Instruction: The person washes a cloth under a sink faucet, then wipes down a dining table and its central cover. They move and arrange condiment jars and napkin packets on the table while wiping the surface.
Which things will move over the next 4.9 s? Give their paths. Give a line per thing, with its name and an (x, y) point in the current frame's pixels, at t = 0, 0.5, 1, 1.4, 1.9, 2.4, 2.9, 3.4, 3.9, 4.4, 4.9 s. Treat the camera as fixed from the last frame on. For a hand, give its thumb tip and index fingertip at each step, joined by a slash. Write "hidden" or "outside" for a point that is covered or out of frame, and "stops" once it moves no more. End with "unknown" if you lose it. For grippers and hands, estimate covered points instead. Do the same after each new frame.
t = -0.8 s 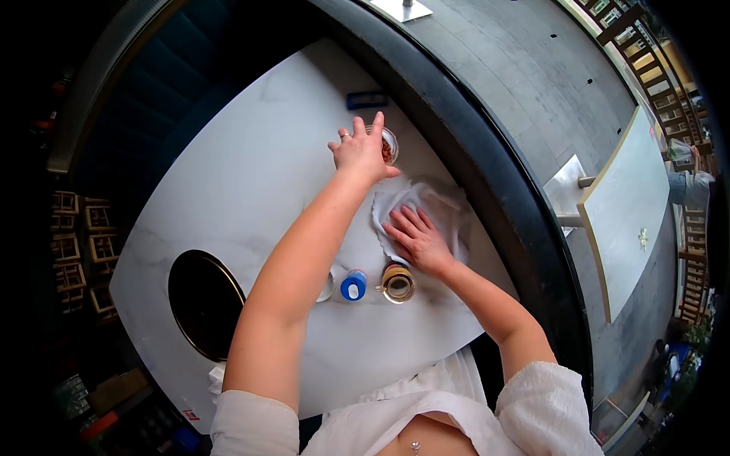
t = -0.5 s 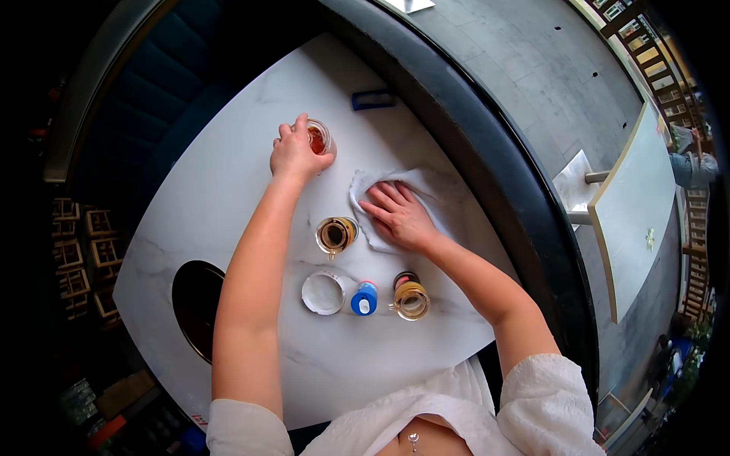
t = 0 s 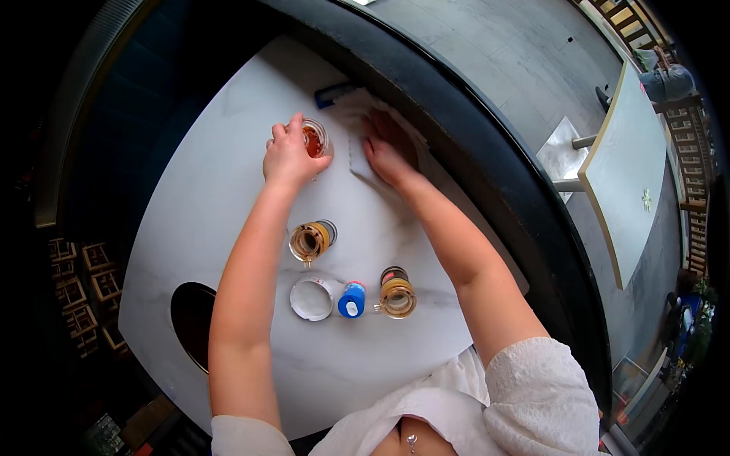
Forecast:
white cleaning cloth: (376, 137) (501, 280) (503, 286) (505, 288) (505, 287) (502, 286) (451, 322) (455, 317) (444, 283) (504, 289) (485, 297)
glass chili sauce jar: (310, 140) (387, 126) stops
glass cruet with gold band: (396, 293) (396, 293) (397, 293) (445, 179) stops
glass cruet with gold band: (311, 241) (311, 241) (311, 241) (311, 241) (369, 243) (479, 225) stops
blue-capped toothpick container: (351, 301) (351, 301) (351, 301) (351, 301) (351, 301) (351, 301) (366, 254) (412, 171) stops
small round white dish: (311, 300) (311, 300) (311, 300) (311, 300) (311, 300) (311, 300) (311, 300) (311, 300) (361, 254) (385, 212) (385, 212)
left hand: (325, 159)/(297, 114) (414, 143)/(371, 93) (403, 319)/(409, 280) (453, 203)/(440, 164) (374, 254)/(363, 227) (479, 284)/(471, 256) (372, 266)/(358, 242) (349, 236)/(330, 217) (373, 267)/(344, 229) (387, 254)/(360, 224) (294, 407)/(284, 403)
right hand: (368, 142)/(365, 118) (490, 283)/(499, 260) (496, 288)/(507, 266) (498, 289)/(509, 267) (497, 289)/(509, 267) (494, 289)/(506, 266) (440, 340)/(439, 321) (438, 339)/(434, 320) (416, 305)/(412, 284) (494, 299)/(505, 281) (482, 281)/(488, 260)

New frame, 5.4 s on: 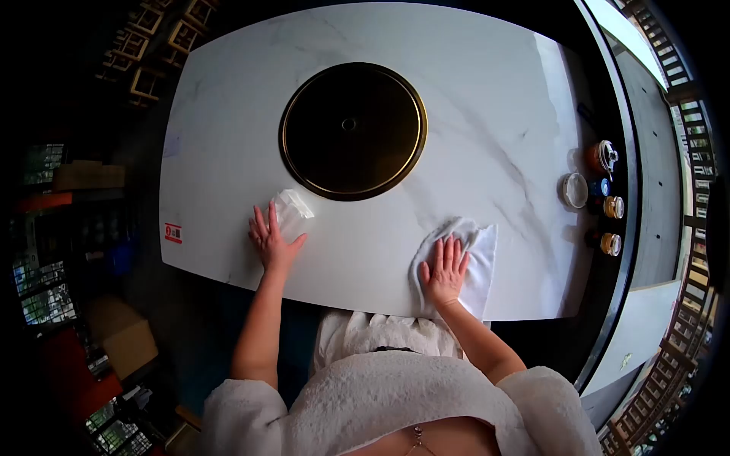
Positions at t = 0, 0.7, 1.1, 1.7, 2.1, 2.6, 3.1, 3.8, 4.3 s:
white cleaning cloth: (456, 264) (389, 245) (440, 248) (503, 220) (281, 235) (275, 224) (187, 246) (168, 178) (164, 225)
white napkin packet: (290, 213) (507, 246) (574, 299) (584, 278) stops
left hand: (297, 233)/(271, 203) (498, 262)/(507, 216) (563, 291)/(583, 295) (265, 204)/(259, 192) (202, 260)/(196, 256) (236, 321)/(235, 323) (160, 259)/(165, 260) (152, 249)/(160, 248) (143, 212)/(148, 213)
right hand: (426, 264)/(443, 241) (368, 262)/(367, 244) (428, 273)/(426, 254) (492, 193)/(513, 185) (261, 254)/(253, 232) (268, 237)/(268, 213) (185, 268)/(179, 247) (170, 179)/(166, 165) (161, 236)/(159, 224)

